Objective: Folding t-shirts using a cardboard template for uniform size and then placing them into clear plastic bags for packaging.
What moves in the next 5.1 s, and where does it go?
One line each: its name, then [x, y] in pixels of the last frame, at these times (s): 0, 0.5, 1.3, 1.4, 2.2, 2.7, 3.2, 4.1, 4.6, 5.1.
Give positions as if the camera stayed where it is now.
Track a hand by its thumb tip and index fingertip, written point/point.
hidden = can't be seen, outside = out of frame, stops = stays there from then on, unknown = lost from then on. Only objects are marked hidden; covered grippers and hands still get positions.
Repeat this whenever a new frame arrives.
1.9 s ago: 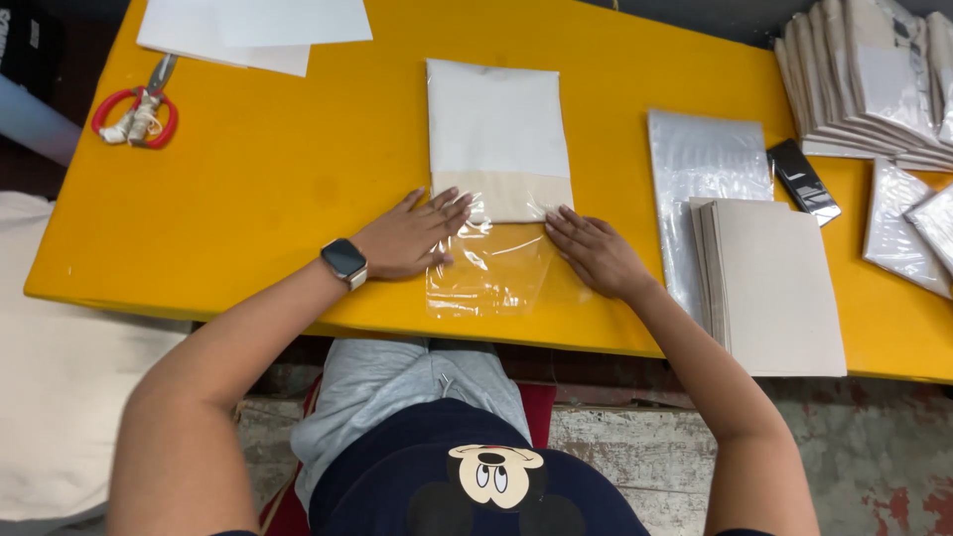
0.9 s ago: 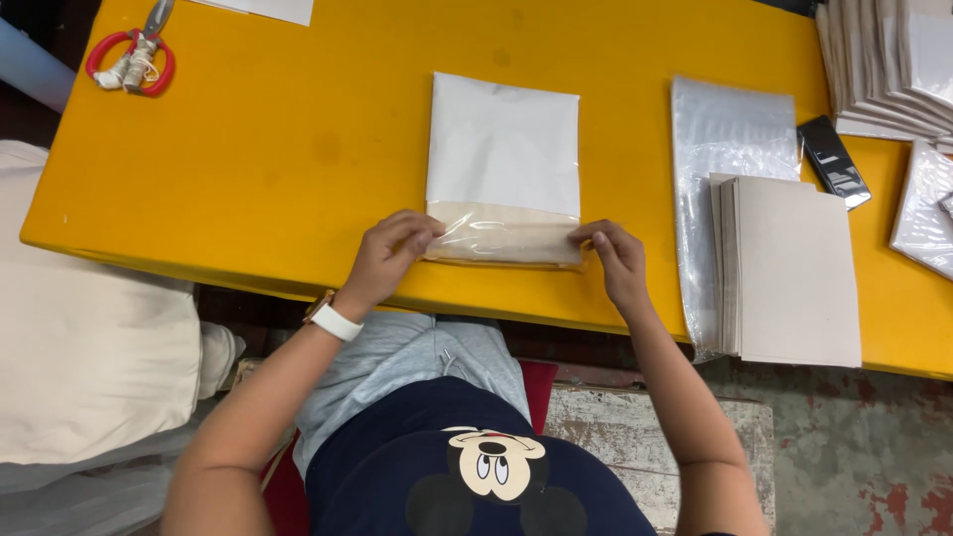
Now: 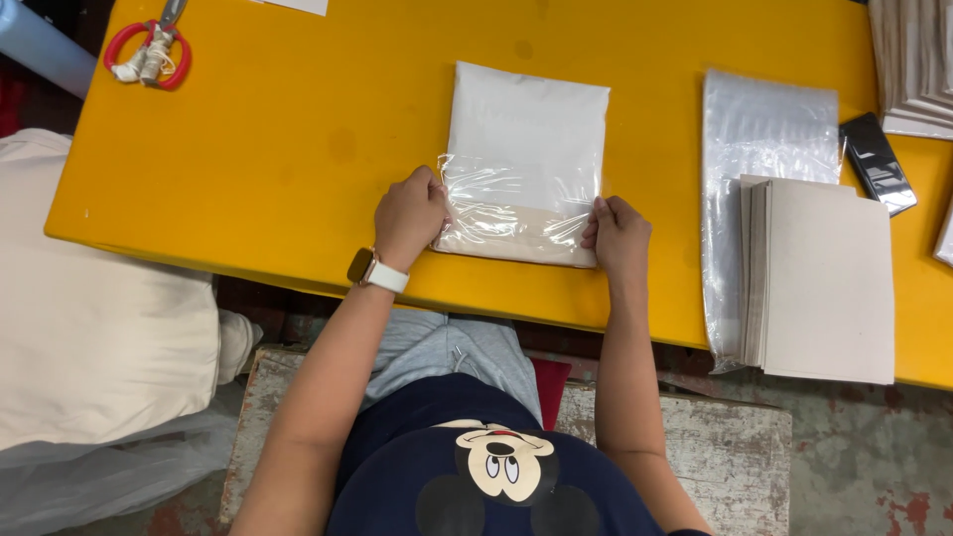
folded shirt in clear plastic bag: [524, 165] [524, 166] [525, 174] [516, 181] [514, 179] [509, 184] [510, 181] [514, 168] [544, 93] [569, 117]
left hand: [439, 190]/[441, 197] [440, 187]/[441, 191] [536, 217]/[528, 150] [528, 227]/[518, 160] [526, 232]/[528, 139] [486, 132]/[478, 70] [504, 229]/[484, 167] [487, 279]/[502, 210] [504, 88]/[541, 75] [504, 8]/[534, 9]
right hand: [603, 202]/[586, 221] [619, 208]/[597, 223] [603, 205]/[595, 223] [583, 233]/[587, 246] [527, 155]/[524, 114] [660, 162]/[629, 158] [588, 199]/[600, 214] [544, 278]/[579, 215] [640, 250]/[674, 218] [635, 228]/[642, 219]

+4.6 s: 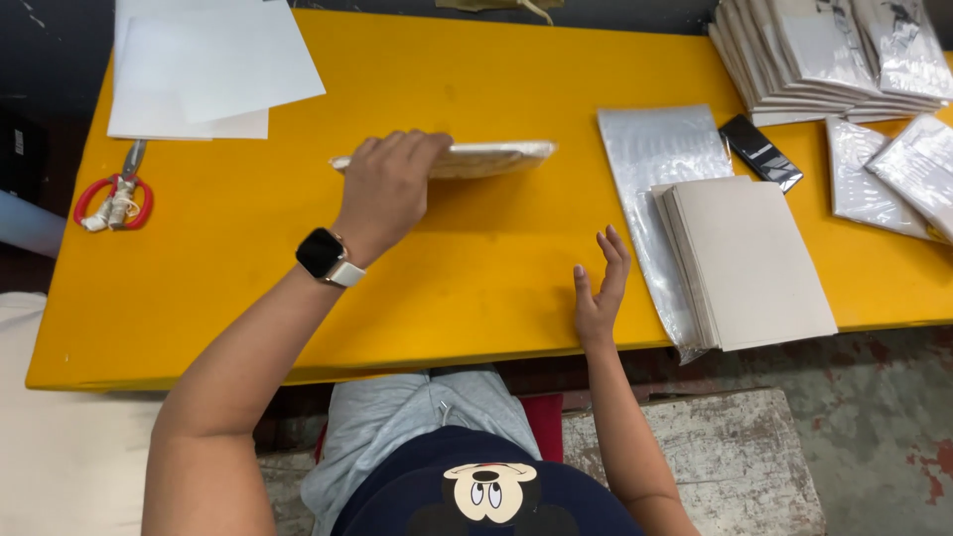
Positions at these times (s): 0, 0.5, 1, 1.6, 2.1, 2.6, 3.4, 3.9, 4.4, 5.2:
folded shirt in clear plastic bag: [454, 158] [478, 171] [433, 229] [444, 225] [440, 236] [444, 258] [580, 208] hidden hidden hidden
pile of cream t-shirts: [67, 454] [67, 454] [67, 454] [67, 454] [67, 454] [67, 454] [67, 454] [67, 454] [67, 454] outside
left hand: [421, 161]/[449, 145] [398, 106]/[421, 102] [336, 207]/[329, 176] [423, 213]/[408, 179] [346, 184]/[339, 191] [358, 239]/[319, 198] [395, 237]/[385, 197] [151, 379]/[110, 360] [181, 532]/outside outside
right hand: [577, 265]/[597, 232] [567, 247]/[569, 238] [498, 245]/[494, 226] [453, 213]/[446, 183] [536, 183]/[545, 187] [525, 187]/[545, 153] [647, 214]/[670, 181] unknown

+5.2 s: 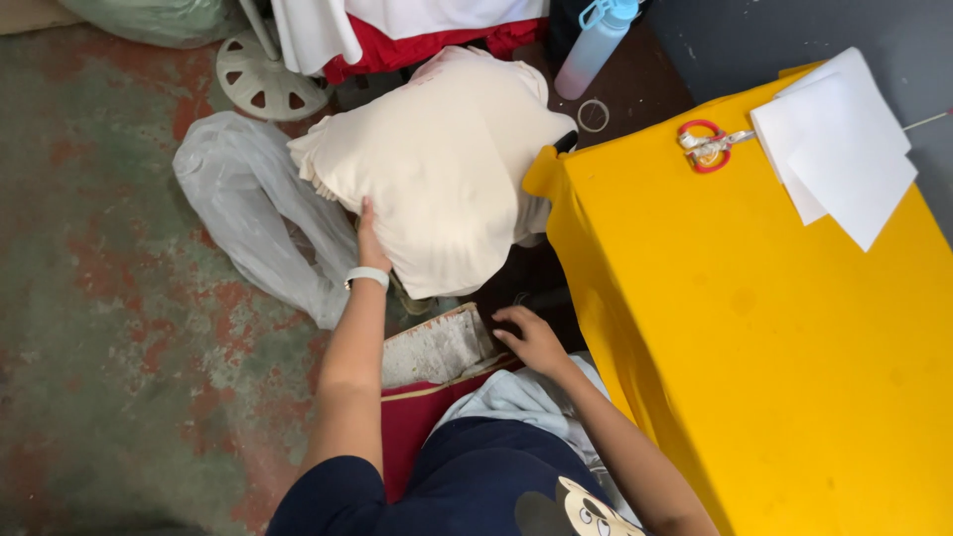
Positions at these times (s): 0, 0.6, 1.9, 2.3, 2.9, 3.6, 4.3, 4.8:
cream t-shirt with hang tags: [432, 167] [393, 196] outside [499, 173] [785, 266] [786, 375] [837, 423] [842, 405]
pile of cream t-shirts: [432, 176] [391, 199] outside stops
left hand: [362, 195]/[380, 197] [312, 197]/[315, 204] unknown
right hand: [496, 332]/[493, 317] [536, 352]/[534, 342] [801, 70]/[807, 42] outside outside outside unknown

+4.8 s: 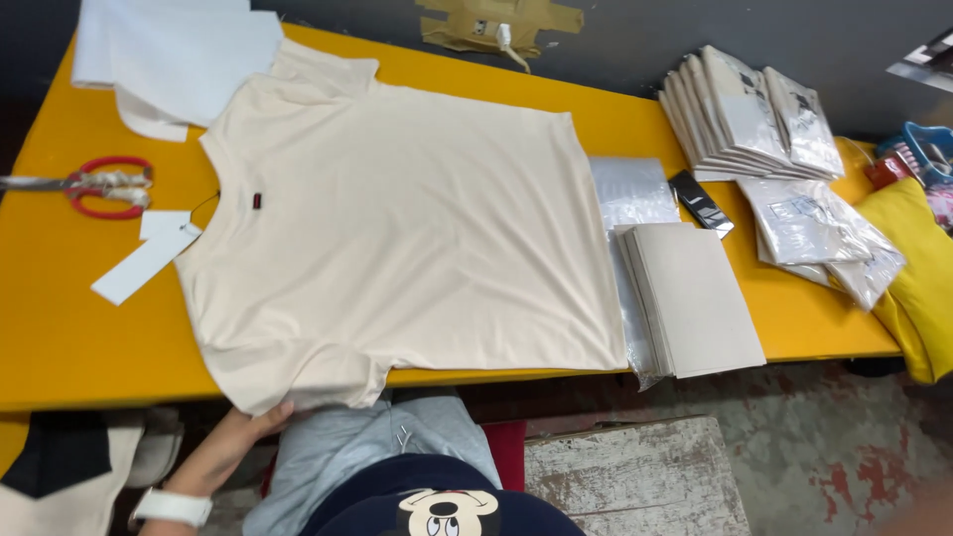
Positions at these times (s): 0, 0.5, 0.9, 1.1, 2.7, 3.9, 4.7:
cream t-shirt with hang tags: [410, 231] [395, 231] [385, 234] [387, 216] [387, 245] [402, 249] [424, 228]
red-handled scissors: [92, 186] [92, 186] [92, 186] hidden hidden [516, 115] [80, 205]
left hand: [291, 406]/[296, 374] [192, 398]/[191, 386] [473, 237]/[475, 232] [497, 251]/[500, 242] [265, 121]/[250, 97] [510, 111]/[502, 110] [85, 187]/[54, 184]
right hand: [695, 412]/[687, 353] [569, 310]/[560, 282] [557, 124]/[558, 111] [609, 102]/[605, 99] [550, 100]/[553, 95] [566, 101]/[567, 97] [606, 461]/[620, 433]

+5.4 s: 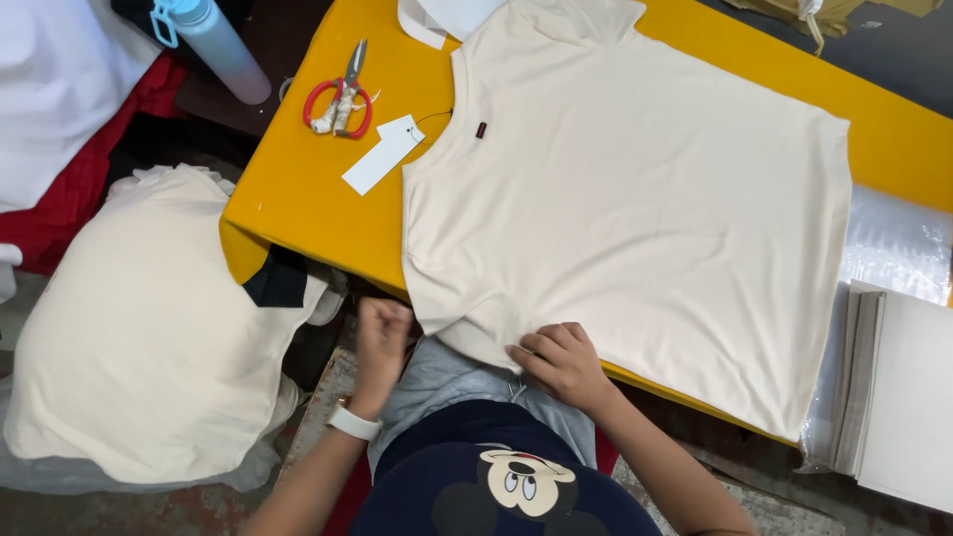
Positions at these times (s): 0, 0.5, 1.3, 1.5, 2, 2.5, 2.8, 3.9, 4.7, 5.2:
cream t-shirt with hang tags: [625, 208] [619, 216] [615, 233] [611, 236] [594, 252] [608, 245] [614, 242] stops
gray cardboard template sheet: [911, 399] [911, 399] [911, 399] [911, 399] [911, 399] [911, 399] [911, 399] [593, 275] [496, 198] [499, 197]
left hand: [402, 305]/[390, 316] [416, 281]/[380, 265] [408, 287]/[399, 257] [430, 263]/[419, 214] [474, 66]/[456, 68] [516, 59]/[515, 38] [529, 72]/[516, 38] [507, 273]/[497, 225] [380, 173]/[381, 179] [400, 183]/[393, 189]
right hand: [522, 360]/[512, 350] [727, 433]/[751, 401] [809, 406]/[807, 375] [744, 336]/[767, 308] [585, 21]/[596, 0] outside [697, 157]/[721, 115] [642, 258]/[660, 204] [495, 215]/[497, 153] [471, 261]/[461, 200]

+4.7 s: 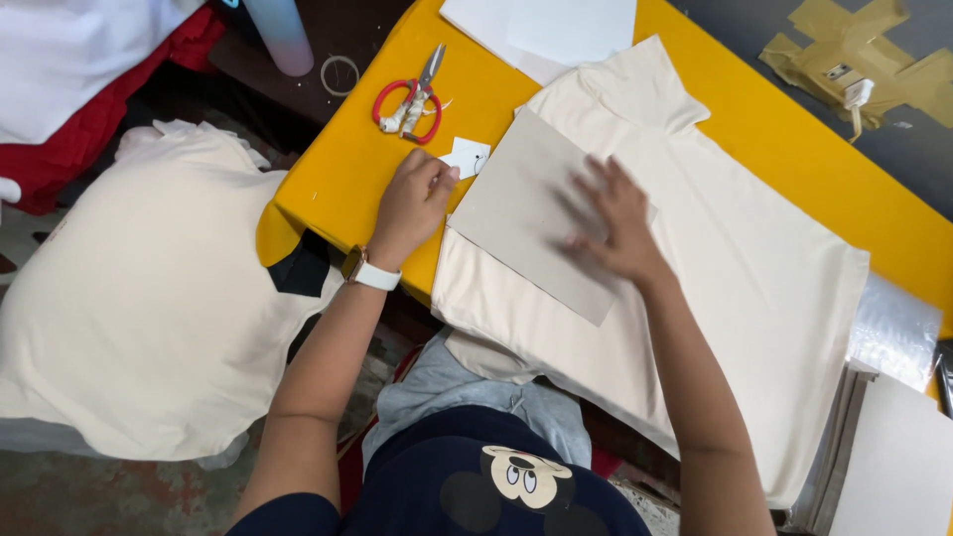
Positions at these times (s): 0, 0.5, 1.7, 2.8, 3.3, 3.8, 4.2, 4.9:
cream t-shirt with hang tags: [648, 268] [648, 268] [654, 267] [671, 250] [663, 237] [652, 245] [645, 231] [646, 227]
gray cardboard template sheet: [548, 216] [553, 217] [553, 210] [563, 202] [568, 203] stops
left hand: [460, 176]/[454, 181] [471, 188]/[462, 192] [491, 352]/[479, 308] [567, 235]/[519, 250] [559, 153]/[534, 147] [566, 152]/[538, 142] [572, 159]/[536, 144] [566, 148]/[541, 152]
right hand: [563, 236]/[573, 177] [527, 276]/[525, 214] [534, 267]/[521, 219] [546, 258]/[537, 218] [572, 266]/[563, 224] [652, 437]/[708, 434] [822, 398]/[820, 388] [827, 416]/[836, 406]

